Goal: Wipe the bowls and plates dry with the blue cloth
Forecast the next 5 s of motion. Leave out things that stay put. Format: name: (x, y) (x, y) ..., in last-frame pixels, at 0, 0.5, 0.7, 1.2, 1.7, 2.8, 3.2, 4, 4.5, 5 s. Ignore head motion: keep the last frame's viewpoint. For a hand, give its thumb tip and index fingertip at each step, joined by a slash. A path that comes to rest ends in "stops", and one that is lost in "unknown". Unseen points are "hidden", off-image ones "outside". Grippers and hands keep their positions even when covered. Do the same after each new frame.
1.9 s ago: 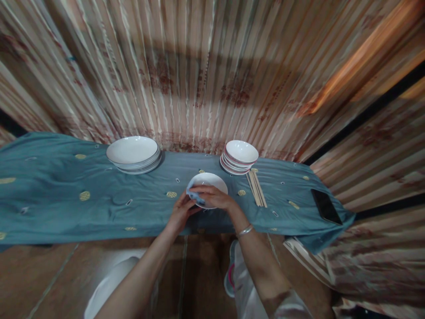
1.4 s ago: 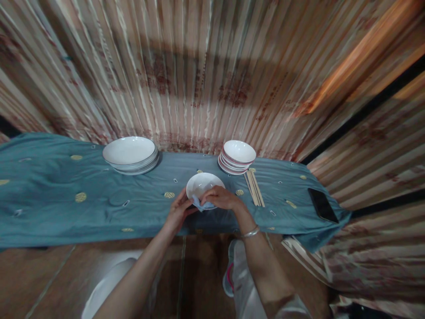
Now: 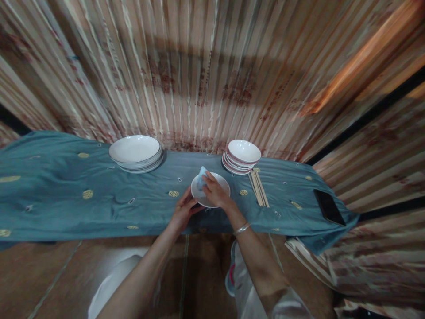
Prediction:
light blue cloth: (202, 179) (199, 196) (206, 200) (214, 196) (212, 189) (197, 186) (202, 179) (213, 195) (221, 205) (200, 209)
right hand: (202, 187)/(198, 177) (202, 198)/(191, 195) (206, 200)/(196, 202) (216, 199)/(215, 205) (217, 193)/(215, 194) (198, 197)/(191, 185) (205, 189)/(199, 174) unknown

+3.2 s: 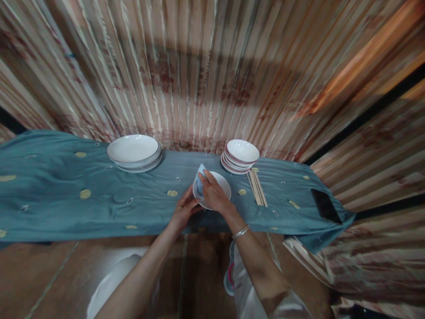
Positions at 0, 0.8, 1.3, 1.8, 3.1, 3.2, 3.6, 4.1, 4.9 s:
light blue cloth: (201, 179) (212, 194) (220, 204) (198, 208) (211, 191) (210, 194) (204, 203) (200, 195) (213, 188)

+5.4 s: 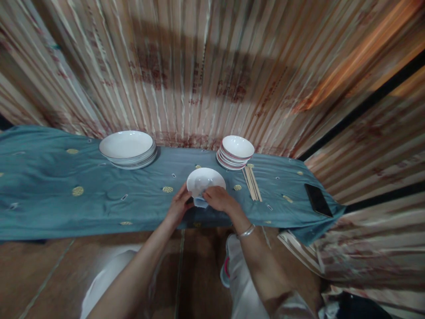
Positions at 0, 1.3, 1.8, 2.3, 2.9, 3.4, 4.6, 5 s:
white bowl with blue flower pattern: (206, 183) (206, 184) (205, 183) (205, 183) (203, 179) (208, 182) (189, 186) (187, 183)
light blue cloth: (201, 199) (203, 207) (217, 190) (232, 179) (230, 179) (223, 175) (192, 180) (201, 175)
right hand: (203, 194)/(205, 198) (203, 198)/(203, 203) (220, 182)/(217, 185) (236, 172)/(231, 176) (234, 170)/(228, 176) (227, 168)/(222, 174) (197, 178)/(193, 163) (205, 172)/(201, 165)

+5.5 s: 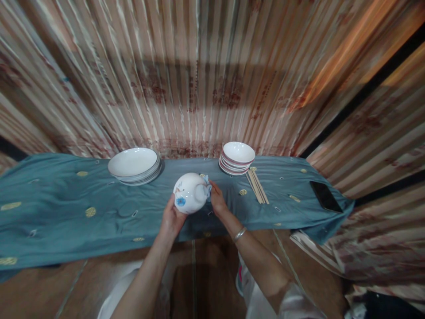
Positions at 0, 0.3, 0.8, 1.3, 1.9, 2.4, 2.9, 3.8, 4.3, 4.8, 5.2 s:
white bowl with blue flower pattern: (191, 193) (188, 194) (185, 196) (184, 193) (185, 192) (189, 190) (197, 188) (203, 190) (202, 193) stops
light blue cloth: (207, 186) (204, 190) (199, 197) (199, 197) (185, 201) (185, 202) (184, 195) (194, 201) (206, 195) (213, 190) (217, 190)
left hand: (175, 193)/(179, 186) (172, 195)/(175, 188) (169, 196)/(173, 189) (168, 194)/(175, 186) (167, 195)/(176, 187) (172, 195)/(184, 188) (177, 195)/(189, 187) (183, 192)/(194, 189) unknown
right hand: (208, 184)/(205, 181) (205, 187)/(203, 183) (199, 196)/(201, 185) (196, 209)/(201, 191) (189, 221)/(180, 207) (187, 219)/(177, 208) (189, 212)/(178, 201) (197, 199)/(189, 184) (209, 185)/(202, 173) (214, 179)/(208, 174) (216, 181)/(211, 182)

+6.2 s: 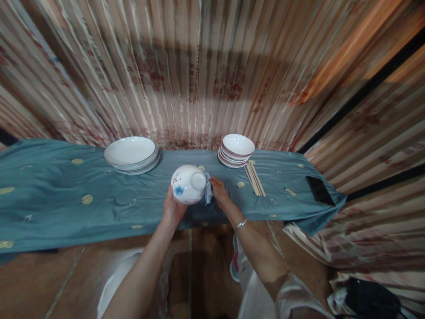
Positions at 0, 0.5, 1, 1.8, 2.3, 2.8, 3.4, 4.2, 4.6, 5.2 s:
light blue cloth: (208, 190) (203, 196) (196, 205) (185, 203) (182, 192) (193, 195) (203, 186) (207, 186) (202, 195) (192, 203)
left hand: (172, 183)/(179, 177) (169, 185)/(176, 177) (168, 185)/(175, 177) (163, 186)/(180, 178) (167, 183)/(182, 176) (173, 182)/(187, 175) (178, 180)/(187, 174) (173, 181)/(181, 174) (171, 181)/(179, 174) (169, 182)/(178, 174)
right hand: (209, 181)/(205, 180) (207, 186)/(202, 186) (202, 195)/(201, 195) (188, 206)/(181, 201) (187, 197)/(181, 191) (195, 184)/(191, 176) (207, 174)/(202, 171) (210, 179)/(206, 185) (208, 186)/(204, 189) (196, 194)/(198, 197)

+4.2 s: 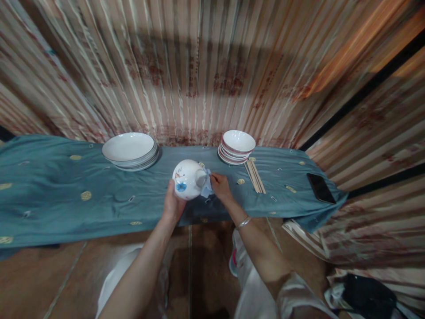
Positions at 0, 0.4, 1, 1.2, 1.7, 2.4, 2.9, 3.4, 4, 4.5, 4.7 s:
light blue cloth: (207, 183) (201, 191) (191, 200) (187, 195) (182, 190) (196, 187) (209, 180) (214, 182) (208, 190) (200, 196) (197, 196)
left hand: (172, 178)/(180, 171) (170, 178)/(178, 170) (168, 179)/(177, 171) (168, 178)/(178, 171) (175, 177)/(188, 177) (181, 176)/(190, 177) (180, 176)/(189, 176) (176, 177)/(186, 173) (172, 177)/(181, 171) (169, 178)/(178, 170) (169, 178)/(178, 171)
right hand: (210, 176)/(206, 182) (208, 183)/(203, 186) (195, 191)/(197, 193) (189, 194)/(188, 193) (183, 195)/(177, 188) (200, 176)/(194, 168) (212, 168)/(207, 166) (213, 175)/(208, 174) (209, 183)/(206, 187) (206, 188)/(203, 193) (203, 190)/(202, 194)

